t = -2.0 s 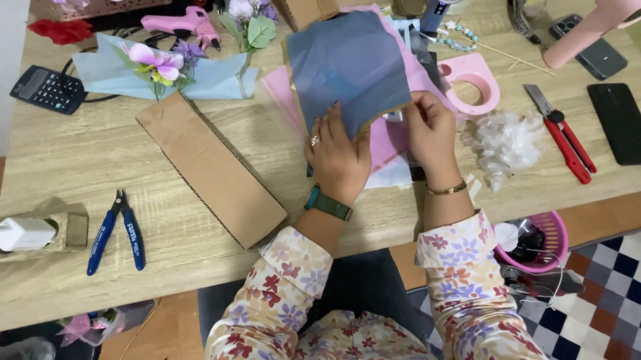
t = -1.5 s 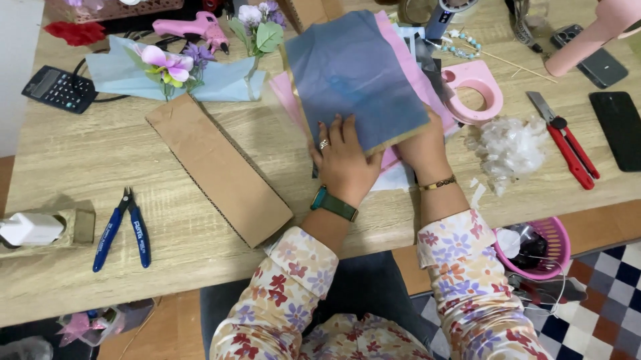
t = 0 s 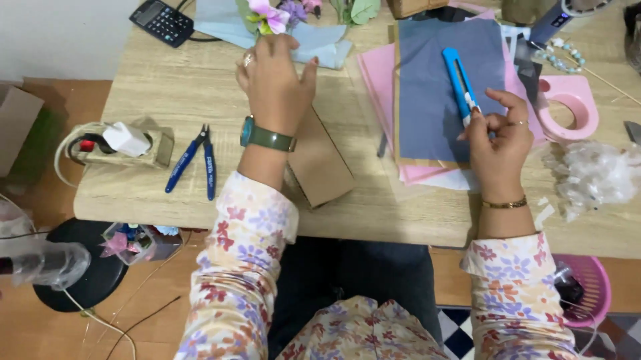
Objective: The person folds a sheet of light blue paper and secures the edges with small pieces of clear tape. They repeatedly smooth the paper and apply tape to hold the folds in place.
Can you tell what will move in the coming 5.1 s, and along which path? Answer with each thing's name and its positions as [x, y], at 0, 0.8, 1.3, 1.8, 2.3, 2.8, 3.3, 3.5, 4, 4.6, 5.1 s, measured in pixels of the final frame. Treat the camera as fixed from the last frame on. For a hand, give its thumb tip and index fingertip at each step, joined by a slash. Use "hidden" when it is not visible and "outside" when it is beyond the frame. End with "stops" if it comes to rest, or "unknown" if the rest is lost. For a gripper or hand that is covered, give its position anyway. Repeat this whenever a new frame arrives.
light blue paper sheet: [275, 32] [275, 32] [275, 32] [275, 32] [275, 32] [275, 32] [275, 32] [275, 32] [275, 32] [285, 51] [276, 52]
long cardboard box with artificial flowers: [309, 140] [297, 128] [332, 167] [337, 187] [335, 190] [333, 174] [382, 86] [370, 52] [345, 29] [435, 4] outside
blue and white utility knife: [463, 90] [449, 80] stops
left hand: [313, 61]/[296, 47] [269, 48]/[246, 56] [342, 78]/[337, 55] [359, 77]/[363, 85] [348, 78]/[348, 80] [327, 59]/[330, 66] [371, 115]/[368, 82] [372, 91]/[355, 70] [312, 41]/[324, 27] [299, 65]/[304, 59] [268, 47]/[276, 40]
right hand: [480, 112]/[489, 95] [302, 149]/[306, 100] [394, 65]/[382, 61] [380, 75]/[382, 68] [376, 70]/[372, 76] [380, 87]/[376, 70] [415, 58]/[443, 23] [379, 96]/[390, 60] [360, 94]/[364, 62] [434, 55]/[440, 33] [410, 1]/outside

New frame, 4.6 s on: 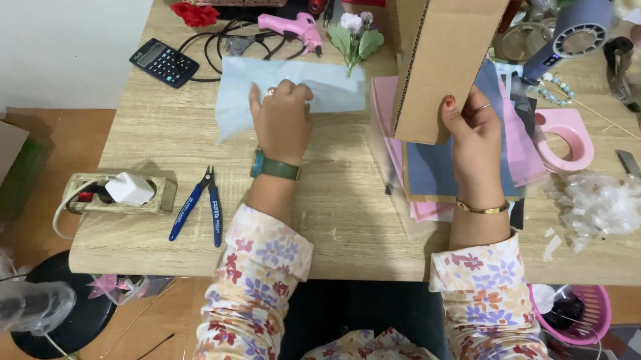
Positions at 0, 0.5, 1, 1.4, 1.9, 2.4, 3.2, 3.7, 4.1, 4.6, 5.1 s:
light blue paper sheet: [290, 90] [283, 94] [239, 23] [281, 72] [370, 96] [378, 131] [393, 109] [420, 115] [417, 119] [415, 125] [418, 136]
long cardboard box with artificial flowers: [446, 55] [407, 15] [367, 8] [371, 35] stops
left hand: [305, 105]/[310, 99] [282, 96]/[290, 89] [257, 77]/[225, 59] [287, 87]/[255, 61] [347, 111]/[322, 59] [323, 108]/[270, 61] [359, 121]/[349, 114] [358, 138]/[348, 107] [358, 139]/[349, 114] [366, 143]/[353, 117] [370, 144]/[355, 131]
right hand: [446, 101]/[448, 78] [414, 45]/[414, 38] [373, 36]/[390, 15] [410, 33]/[406, 25] [429, 109]/[438, 105] [431, 127]/[429, 131] [372, 144]/[380, 122] [369, 135]/[372, 117] [375, 132]/[374, 121] [381, 131]/[377, 134] [390, 121]/[390, 132]

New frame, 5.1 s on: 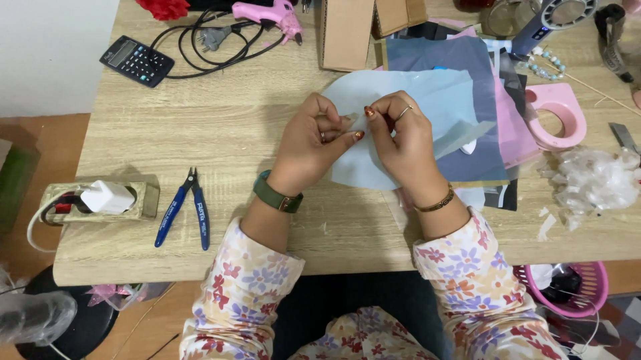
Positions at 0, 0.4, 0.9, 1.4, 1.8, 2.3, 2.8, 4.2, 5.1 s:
light blue paper sheet: [403, 122] [402, 125] [398, 139] [385, 154] [376, 166] [378, 151] [378, 151] [351, 148] [379, 146]
left hand: [354, 133]/[337, 120] [354, 142]/[343, 150] [348, 145]/[355, 143] [339, 149]/[328, 163] [328, 149]/[321, 163] [304, 124]/[306, 104] [608, 215]/[638, 184] [309, 138]/[255, 117] [335, 128]/[334, 127]
right hand: [373, 107]/[374, 119] [377, 104]/[380, 117] [386, 103]/[379, 112] [397, 99]/[388, 107] [415, 94]/[410, 99] [436, 99]/[431, 102] outside [370, 126]/[390, 89] [393, 115]/[394, 103]

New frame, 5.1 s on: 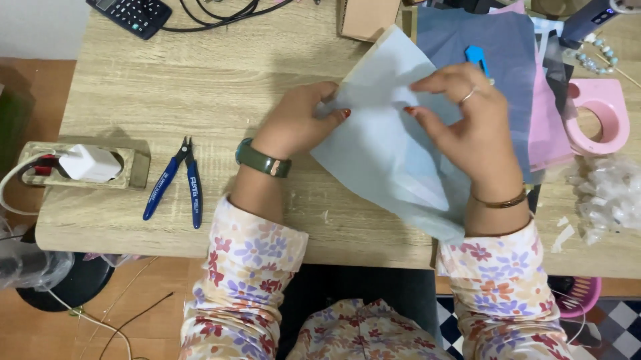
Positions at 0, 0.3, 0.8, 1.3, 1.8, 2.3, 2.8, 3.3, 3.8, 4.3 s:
light blue paper sheet: [393, 135] [385, 124] [367, 131] [368, 222] [371, 219] [374, 217] [370, 226] [363, 226] [370, 232] [365, 236]
left hand: [345, 110]/[345, 108] [339, 98]/[329, 107] [323, 96]/[313, 114] [351, 147]/[350, 137] [342, 152]/[346, 136] [341, 155]/[345, 139] [336, 164]/[342, 146] [338, 156]/[340, 143] [344, 166]/[344, 151] [342, 173]/[330, 166]
right hand: [413, 103]/[417, 89] [394, 129]/[391, 90] [411, 172]/[400, 136] [359, 142]/[358, 122] [350, 132]/[354, 126] [358, 118]/[363, 123] [355, 121]/[364, 126] [347, 147]/[352, 121] [347, 133]/[347, 131] [401, 98]/[384, 92]

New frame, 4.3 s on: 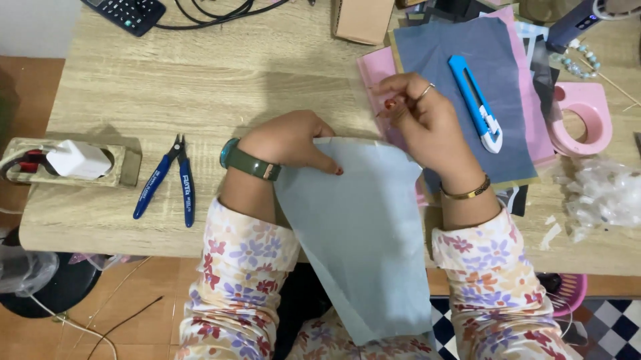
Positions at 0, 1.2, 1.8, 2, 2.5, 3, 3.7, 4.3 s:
light blue paper sheet: [361, 235] [521, 251] [510, 240] [449, 253] [404, 227] [404, 224] [408, 203] [404, 210]
left hand: [338, 173]/[326, 166] [546, 205]/[514, 206] [517, 186]/[480, 184] [473, 201]/[442, 190] [401, 141]/[398, 130] [407, 130]/[408, 117] [395, 102]/[401, 110] [405, 112]/[415, 106]
right hand: [396, 98]/[379, 92] [613, 198]/[619, 186] outside [536, 206]/[565, 159] [418, 136]/[411, 112] [414, 130]/[418, 123] [463, 98]/[471, 75] [431, 103]/[437, 99]

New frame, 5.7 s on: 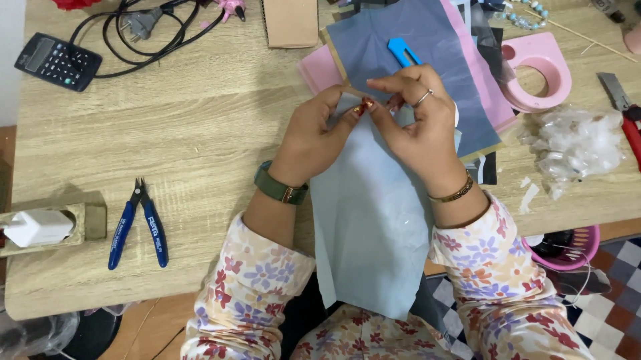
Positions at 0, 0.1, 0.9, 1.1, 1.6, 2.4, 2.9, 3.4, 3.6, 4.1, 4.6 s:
left hand: [357, 110]/[368, 101] [356, 110]/[364, 109] [349, 95]/[344, 122] [348, 92]/[331, 126] [352, 94]/[343, 123] [341, 95]/[351, 123] [358, 97]/[377, 104] [349, 90]/[367, 96] [357, 93]/[379, 88] [363, 95]/[381, 97] [360, 92]/[375, 100]
right hand: [371, 100]/[373, 82] [371, 103]/[368, 92] [374, 97]/[370, 98] [378, 97]/[367, 105] [382, 95]/[372, 84] [364, 99]/[366, 93] [387, 90]/[381, 91] [382, 91]/[382, 85] [382, 94]/[386, 84] [391, 87]/[386, 94] [398, 85]/[389, 100]

